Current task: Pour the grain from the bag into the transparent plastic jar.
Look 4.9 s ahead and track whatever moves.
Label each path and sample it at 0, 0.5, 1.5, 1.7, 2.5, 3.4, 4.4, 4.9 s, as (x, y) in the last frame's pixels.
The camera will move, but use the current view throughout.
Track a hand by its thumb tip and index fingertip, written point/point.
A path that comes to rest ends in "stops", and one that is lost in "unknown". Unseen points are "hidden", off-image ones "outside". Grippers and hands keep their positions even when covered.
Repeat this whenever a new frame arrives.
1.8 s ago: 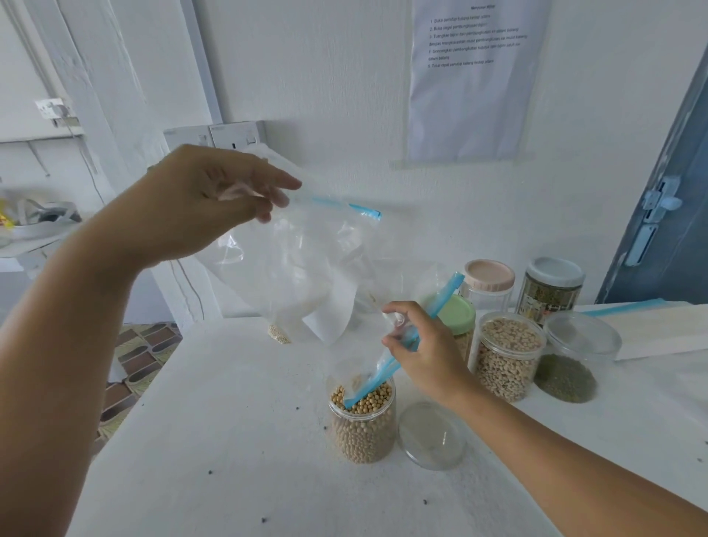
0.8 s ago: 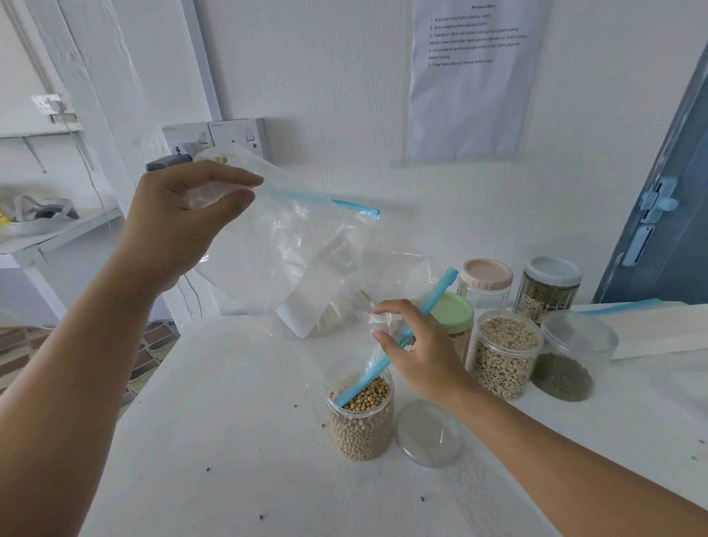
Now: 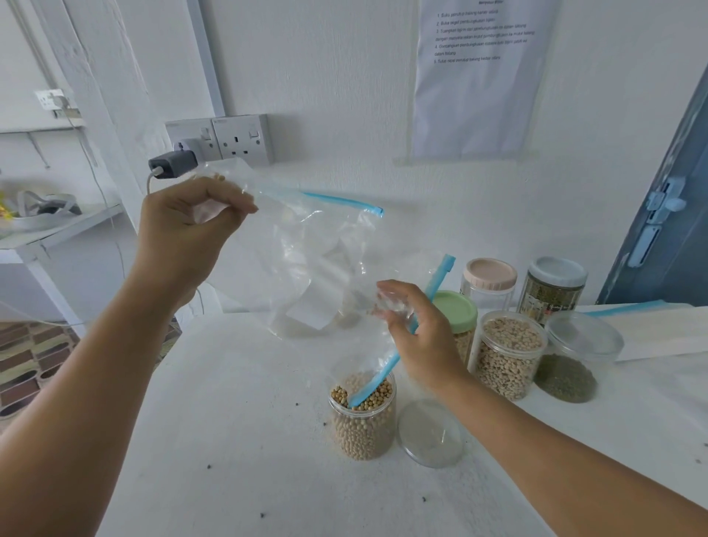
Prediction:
clear zip bag with blue seal: (321, 279) (321, 279) (336, 276) (338, 274) (333, 273) (333, 274) (323, 282) (330, 286)
left hand: (244, 209)/(248, 202) (237, 207)/(241, 200) (264, 186)/(278, 183) (274, 190)/(294, 189) (273, 194)/(296, 194) (264, 224)/(293, 230) (315, 364)/(326, 347) (319, 325)/(318, 316)
right hand: (387, 313)/(376, 288) (379, 312)/(381, 286) (367, 349)/(377, 300) (374, 344)/(371, 315) (369, 352)/(373, 324) (384, 341)/(365, 336) (376, 338)/(364, 331) (364, 349)/(356, 331)

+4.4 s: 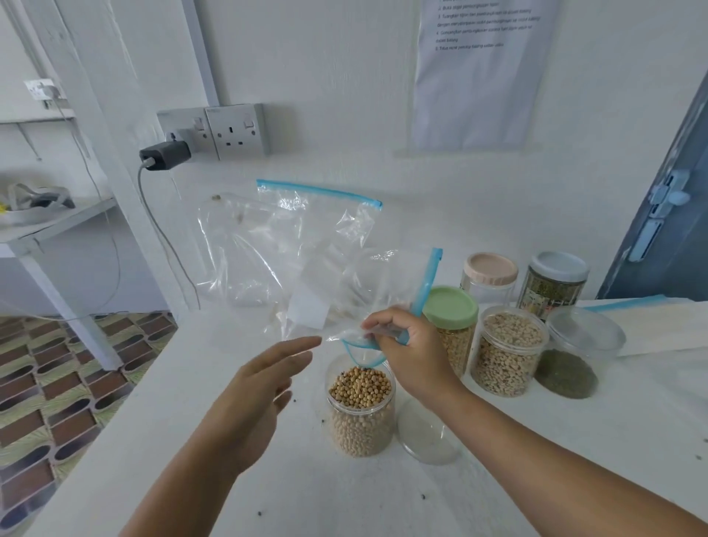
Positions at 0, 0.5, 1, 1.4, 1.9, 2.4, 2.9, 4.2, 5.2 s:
clear zip bag with blue seal: (321, 277) (328, 282) (328, 269) (332, 272) (328, 283) (336, 269) (335, 265) (322, 265) (324, 265)
left hand: (313, 361)/(324, 343) (317, 321)/(316, 312) (307, 315)/(312, 303) (319, 312)/(325, 300) (303, 321)/(312, 318) (291, 297)/(290, 303) (284, 279)/(287, 264) (271, 298)/(248, 309) (267, 289)/(246, 299)
right hand: (375, 334)/(363, 327) (363, 345)/(355, 327) (363, 357)/(354, 331) (363, 358)/(357, 328) (376, 321)/(376, 302) (388, 321)/(395, 290) (391, 316)/(380, 308) (379, 314)/(378, 301) (366, 325)/(402, 260)

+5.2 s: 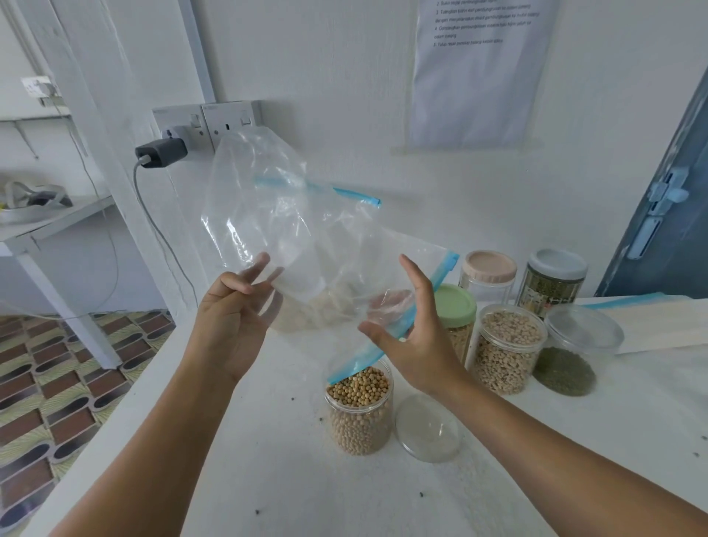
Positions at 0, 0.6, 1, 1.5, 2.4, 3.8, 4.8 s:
clear zip bag with blue seal: (321, 264) (337, 269) (331, 262) (336, 264) (322, 253) (329, 257) (367, 284)
left hand: (264, 287)/(242, 298) (291, 284)/(290, 290) (301, 280)/(295, 277) (309, 282)/(310, 279) (233, 232)/(217, 223) (243, 242)/(228, 241) (249, 301)/(263, 278)
right hand: (364, 323)/(400, 258) (366, 344)/(390, 270) (368, 336)/(360, 308) (373, 335)/(367, 307) (376, 331)/(377, 298) (384, 331)/(379, 308) (438, 265)/(417, 251)

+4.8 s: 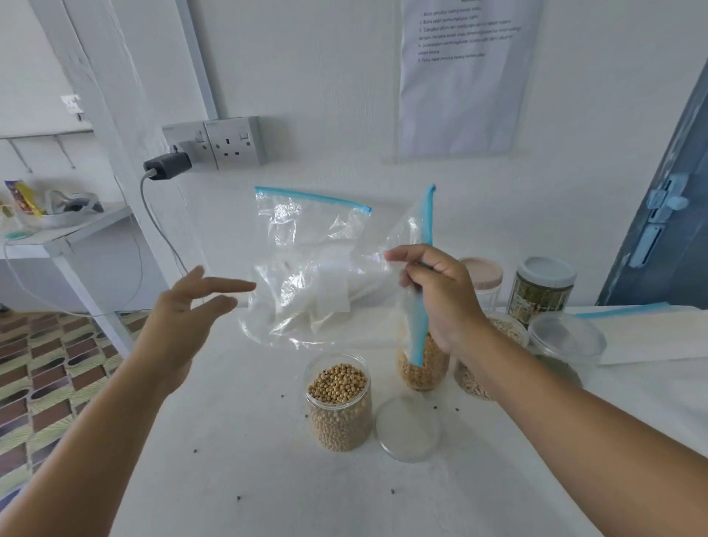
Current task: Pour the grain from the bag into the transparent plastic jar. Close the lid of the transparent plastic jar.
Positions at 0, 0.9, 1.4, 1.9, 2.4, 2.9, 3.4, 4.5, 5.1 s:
clear zip bag with blue seal: (341, 288) (451, 332) (505, 348) outside outside outside outside outside outside
long white cardboard box: (650, 337) (650, 337) (650, 337) (650, 337) (650, 337) (650, 337) (678, 328) (687, 345) (675, 347)
left hand: (233, 301)/(245, 280) (463, 228)/(468, 229) (488, 224)/(485, 223) (597, 270)/(610, 256) (663, 349)/(681, 339) (646, 388)/(658, 373) (671, 338)/(671, 308) (685, 354)/(693, 327) (674, 358)/(678, 330)
right hand: (411, 271)/(387, 257) (523, 267)/(506, 262) (564, 320)/(552, 302) outside outside outside outside outside/(707, 385) outside

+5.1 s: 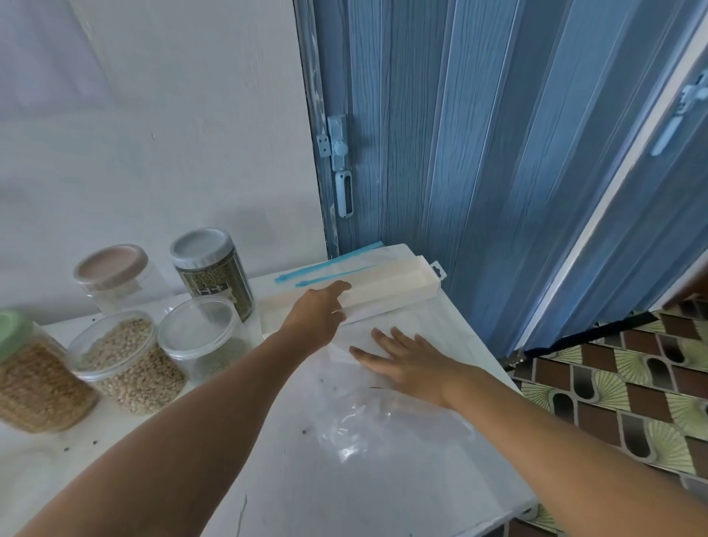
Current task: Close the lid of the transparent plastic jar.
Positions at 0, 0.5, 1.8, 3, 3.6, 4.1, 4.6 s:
clear zip bag with blue seal: (387, 393) (384, 394) (237, 407) stops
clear round plastic lid: (20, 487) (20, 487) outside outside outside outside outside
long white cardboard box: (360, 295) (359, 292) (197, 345) stops
left hand: (342, 310)/(349, 281) (345, 315)/(340, 271) outside outside outside outside outside
right hand: (365, 392)/(353, 348) (353, 371)/(351, 336) outside outside outside outside outside

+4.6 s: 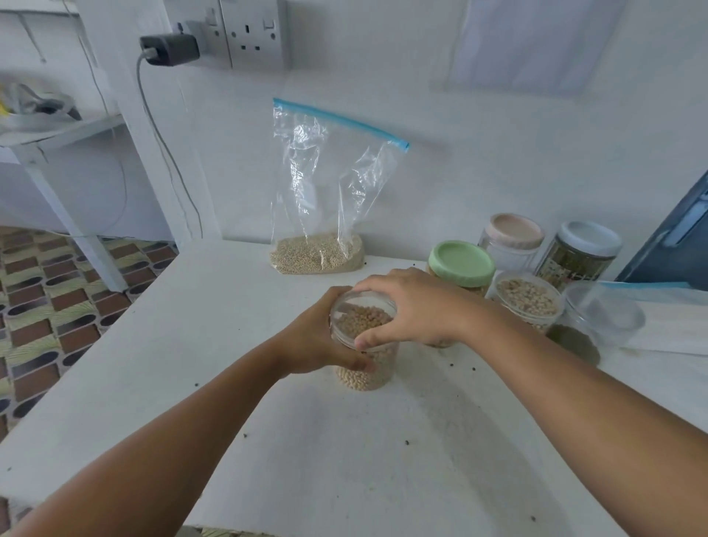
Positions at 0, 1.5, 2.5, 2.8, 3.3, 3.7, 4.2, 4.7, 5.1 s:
clear plastic jar of soybeans: (364, 348) (365, 346) (365, 345) (370, 343) (374, 341) (383, 339) (399, 330) (442, 317) (451, 315)
clear round plastic lid: (363, 317) (368, 316) (368, 315) (372, 314) (376, 313) (385, 312) (402, 305) (446, 291) (455, 290)
green-lidded jar of corn: (458, 280) (458, 280) (458, 280) (458, 280) (449, 293) (450, 270) (449, 254) (459, 247) (459, 247)
left hand: (374, 366)/(363, 289) (377, 370)/(364, 290) (375, 370)/(362, 285) (383, 367)/(365, 285) (391, 365)/(367, 285) (397, 363)/(377, 286) (416, 353)/(393, 282) (462, 338)/(439, 273) (474, 335)/(435, 265)
right hand: (354, 348)/(347, 284) (359, 345)/(351, 296) (353, 343)/(375, 282) (365, 326)/(395, 269) (444, 304)/(455, 258) (443, 278)/(459, 236) (441, 265)/(457, 219) (466, 288)/(465, 277) (490, 283)/(487, 265)

